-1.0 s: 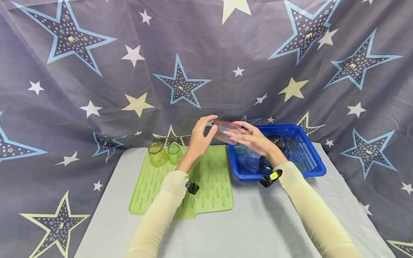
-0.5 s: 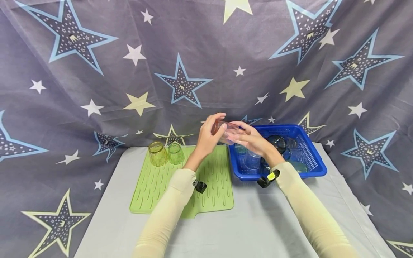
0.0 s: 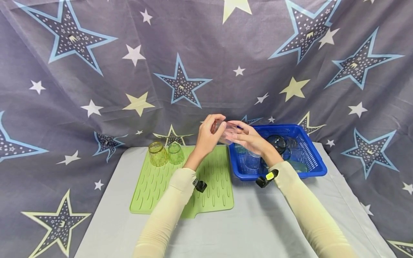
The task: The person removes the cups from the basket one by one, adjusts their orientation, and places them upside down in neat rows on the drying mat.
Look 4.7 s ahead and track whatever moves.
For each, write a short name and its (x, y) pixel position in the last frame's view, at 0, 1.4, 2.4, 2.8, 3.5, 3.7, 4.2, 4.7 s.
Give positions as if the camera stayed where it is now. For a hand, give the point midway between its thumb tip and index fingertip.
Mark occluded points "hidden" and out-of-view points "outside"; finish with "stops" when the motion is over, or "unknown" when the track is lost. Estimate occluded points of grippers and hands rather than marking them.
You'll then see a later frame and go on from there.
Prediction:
pink translucent cup: (225, 133) (219, 137) (201, 145) (198, 148) (194, 149) (194, 150) stops
left hand: (219, 121) (215, 129) (199, 137) (196, 140) (194, 141) stops
right hand: (225, 130) (230, 130) (244, 147) (245, 149) (248, 152) (248, 152) (242, 152) (243, 153)

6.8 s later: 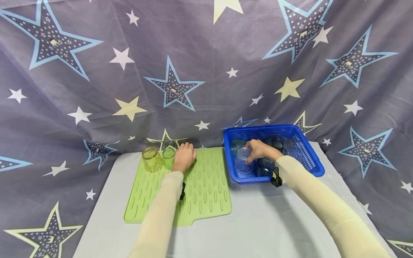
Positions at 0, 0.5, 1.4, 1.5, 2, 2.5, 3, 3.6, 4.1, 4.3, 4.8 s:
clear ribbed cup: (244, 161) (242, 159) (241, 153) (242, 150) (240, 145) (236, 142) (233, 142) (231, 142) stops
left hand: (188, 150) (188, 150) (188, 150) (188, 150) (188, 150) (188, 149) (189, 150) (193, 144) (207, 125) (215, 124) (227, 130)
right hand: (240, 155) (235, 154) (235, 147) (235, 146) (236, 140) (233, 136) (229, 136) (228, 136) (226, 136) stops

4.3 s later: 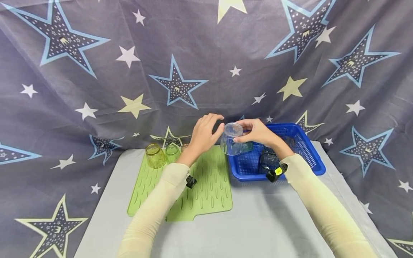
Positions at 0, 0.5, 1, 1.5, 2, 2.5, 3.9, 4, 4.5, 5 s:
clear ribbed cup: (232, 139) (232, 141) (231, 142) (232, 141) (232, 140) (230, 142) (210, 150) (209, 150) (209, 153) (207, 154)
left hand: (218, 121) (229, 128) (230, 127) (230, 131) (226, 127) (223, 129) (205, 136) stops
right hand: (228, 133) (227, 134) (225, 136) (226, 136) (224, 133) (223, 133) (252, 122) (254, 124) (257, 138) (259, 142)

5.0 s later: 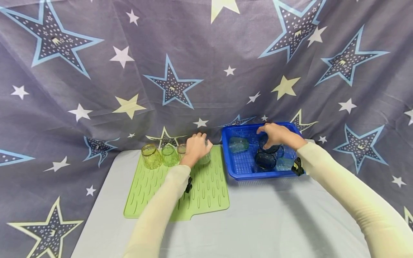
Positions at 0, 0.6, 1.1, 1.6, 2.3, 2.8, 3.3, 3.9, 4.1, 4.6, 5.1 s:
tall smoky gray cup: (268, 143) (266, 143) (266, 144) (265, 145) (265, 147) (265, 146) (265, 144) (267, 133) (267, 129) (258, 124) (250, 125)
left hand: (202, 138) (203, 143) (205, 145) stops
right hand: (254, 141) (256, 144) (257, 147) (256, 148) (256, 148) (255, 144) (258, 145) (259, 134) (258, 129) (258, 118) (253, 118)

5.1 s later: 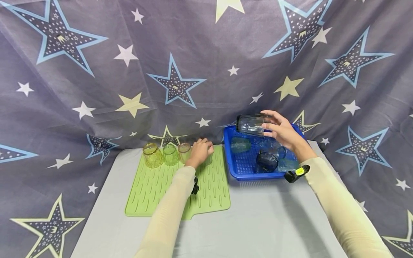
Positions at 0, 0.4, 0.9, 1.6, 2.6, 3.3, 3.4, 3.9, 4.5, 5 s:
tall smoky gray cup: (253, 125) (250, 128) (250, 129) (246, 127) (238, 134) (237, 136) (236, 136) (228, 139) (204, 145) (181, 154)
left hand: (207, 147) (207, 147) (208, 145) (217, 119) (231, 125) (234, 128) (233, 129) (225, 129) (204, 134) (182, 141)
right hand: (256, 119) (252, 122) (253, 123) (249, 120) (235, 126) (234, 129) (233, 129) (232, 127) (238, 140) (246, 153)

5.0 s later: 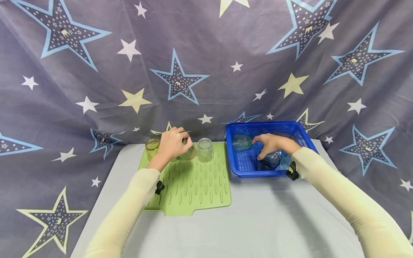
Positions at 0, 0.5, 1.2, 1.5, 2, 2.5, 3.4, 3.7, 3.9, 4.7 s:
tall smoky gray cup: (183, 150) (168, 161) (162, 170) stops
dark smoky glass cup: (270, 160) (270, 160) (268, 163) (264, 163) (256, 162) (254, 163) (254, 159) (253, 150) (252, 143) (248, 135)
left hand: (184, 138) (168, 148) (162, 157) (160, 161) (158, 162) stops
right hand: (248, 151) (248, 161) (256, 165) (253, 164) (253, 163) (254, 163) (252, 154) (250, 145) (249, 140) (247, 134)

